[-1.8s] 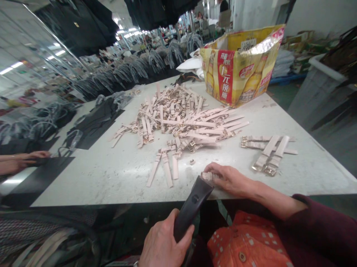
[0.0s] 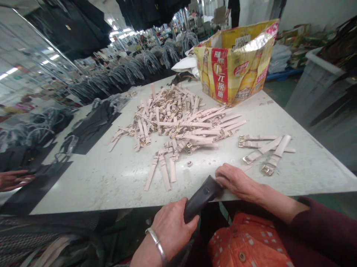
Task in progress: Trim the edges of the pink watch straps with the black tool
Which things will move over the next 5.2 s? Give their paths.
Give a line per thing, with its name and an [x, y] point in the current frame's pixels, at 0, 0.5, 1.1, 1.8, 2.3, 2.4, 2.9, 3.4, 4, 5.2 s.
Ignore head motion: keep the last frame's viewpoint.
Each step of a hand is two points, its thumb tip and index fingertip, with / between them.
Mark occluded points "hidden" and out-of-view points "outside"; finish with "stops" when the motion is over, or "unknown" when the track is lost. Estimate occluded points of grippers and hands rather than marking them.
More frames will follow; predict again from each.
black electric trimmer: [201, 197] [200, 195] [202, 191] [213, 188] [211, 181] [211, 180] [213, 179] [215, 180] [215, 180] [194, 198]
pink buckled strap: [220, 180] [224, 181] [227, 178] [233, 176] [229, 175] [229, 174] [229, 172] [230, 174] [229, 173] [225, 181]
left hand: [194, 215]/[188, 214] [194, 212]/[187, 211] [194, 208]/[188, 207] [204, 204]/[197, 203] [202, 196]/[192, 191] [202, 194]/[192, 188] [205, 191]/[194, 186] [207, 192]/[196, 187] [208, 193]/[197, 188] [190, 217]/[185, 213]
right hand: [219, 178]/[219, 181] [229, 184]/[223, 180] [233, 182]/[229, 180] [232, 181]/[229, 182] [232, 181]/[230, 183] [231, 181]/[230, 183] [232, 179]/[231, 183] [232, 179]/[231, 183] [233, 179]/[229, 182] [232, 181]/[227, 181]

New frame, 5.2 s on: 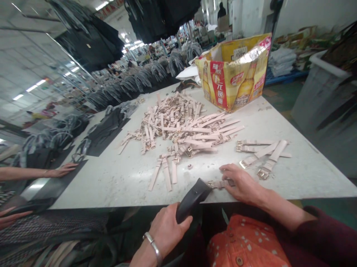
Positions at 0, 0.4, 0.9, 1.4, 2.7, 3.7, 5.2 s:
black electric trimmer: [192, 200] [189, 199] [205, 203] [202, 198] [197, 192] [186, 201] hidden
pink buckled strap: [222, 184] [222, 187] [227, 188] [226, 187] [226, 187] [253, 146] [264, 144]
left hand: [188, 216]/[183, 213] [185, 217]/[182, 214] [196, 218]/[192, 214] [194, 212]/[189, 211] [192, 207]/[187, 206] [182, 215]/[182, 214] unknown
right hand: [229, 184]/[224, 184] [227, 189]/[224, 191] [230, 188]/[226, 185] [231, 186]/[223, 178] [233, 187]/[222, 173] [257, 148]/[250, 144] [193, 170]/[192, 174]

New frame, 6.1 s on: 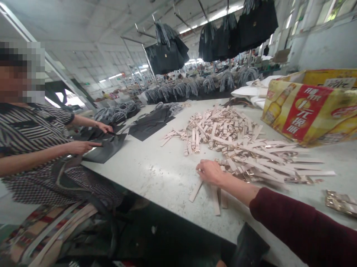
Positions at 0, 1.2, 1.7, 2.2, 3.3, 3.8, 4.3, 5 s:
black electric trimmer: hidden [246, 265] [252, 244] [259, 248] [250, 231] [249, 228] [250, 223] [278, 237]
pink buckled strap: [197, 187] [287, 233] [289, 238] [297, 240] [291, 233] [290, 230] [297, 230] [312, 235]
right hand: [200, 173]/[198, 172] [310, 249]/[299, 241] [297, 241]/[284, 234] [291, 244]/[298, 252] [299, 241]/[288, 229] [300, 237]/[285, 229] [301, 237]/[287, 224] [319, 250]/[286, 208]

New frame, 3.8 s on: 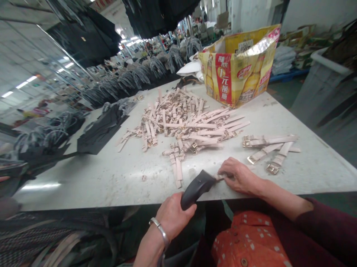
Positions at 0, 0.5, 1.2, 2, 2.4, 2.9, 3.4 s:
black electric trimmer: [196, 189] [197, 185] [214, 185] [208, 184] [208, 186] [197, 187] [195, 182]
pink buckled strap: [223, 177] [226, 175] [233, 174] [231, 173] [230, 174] [225, 176] [222, 180]
left hand: [193, 205]/[189, 207] [195, 200]/[190, 202] [204, 199]/[198, 199] [204, 199]/[198, 200] [202, 199]/[196, 200] [196, 201]/[190, 200] [195, 195]/[190, 196]
right hand: [229, 178]/[220, 178] [229, 178]/[221, 173] [238, 181]/[218, 163] [240, 179]/[218, 163] [231, 177]/[218, 164] [229, 175]/[222, 170] [229, 177]/[229, 179]

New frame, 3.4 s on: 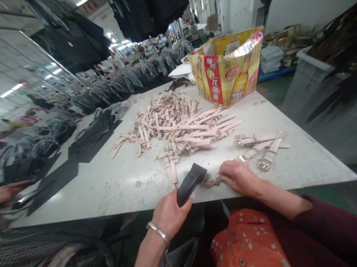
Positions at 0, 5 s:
small bunch of pink straps: [265, 151] [212, 169]
right hand: [223, 177]/[223, 178] [196, 163]/[190, 167]

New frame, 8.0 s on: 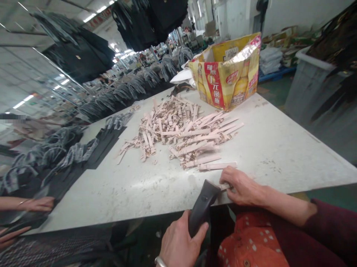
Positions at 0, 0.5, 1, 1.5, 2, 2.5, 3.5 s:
black electric trimmer: [202, 208] [199, 203] [206, 197] [208, 194] [211, 193] stops
pink buckled strap: [225, 187] [226, 187] [229, 184] [229, 183] stops
left hand: [201, 223]/[195, 221] [196, 218]/[192, 223] [203, 213]/[196, 216] [205, 208]/[198, 211] [206, 208]/[199, 208] [205, 207]/[198, 207] [205, 205]/[197, 203]
right hand: [231, 191]/[223, 188] [233, 188]/[226, 185] [233, 188]/[228, 184] [230, 187]/[226, 183] [234, 185]/[229, 185] stops

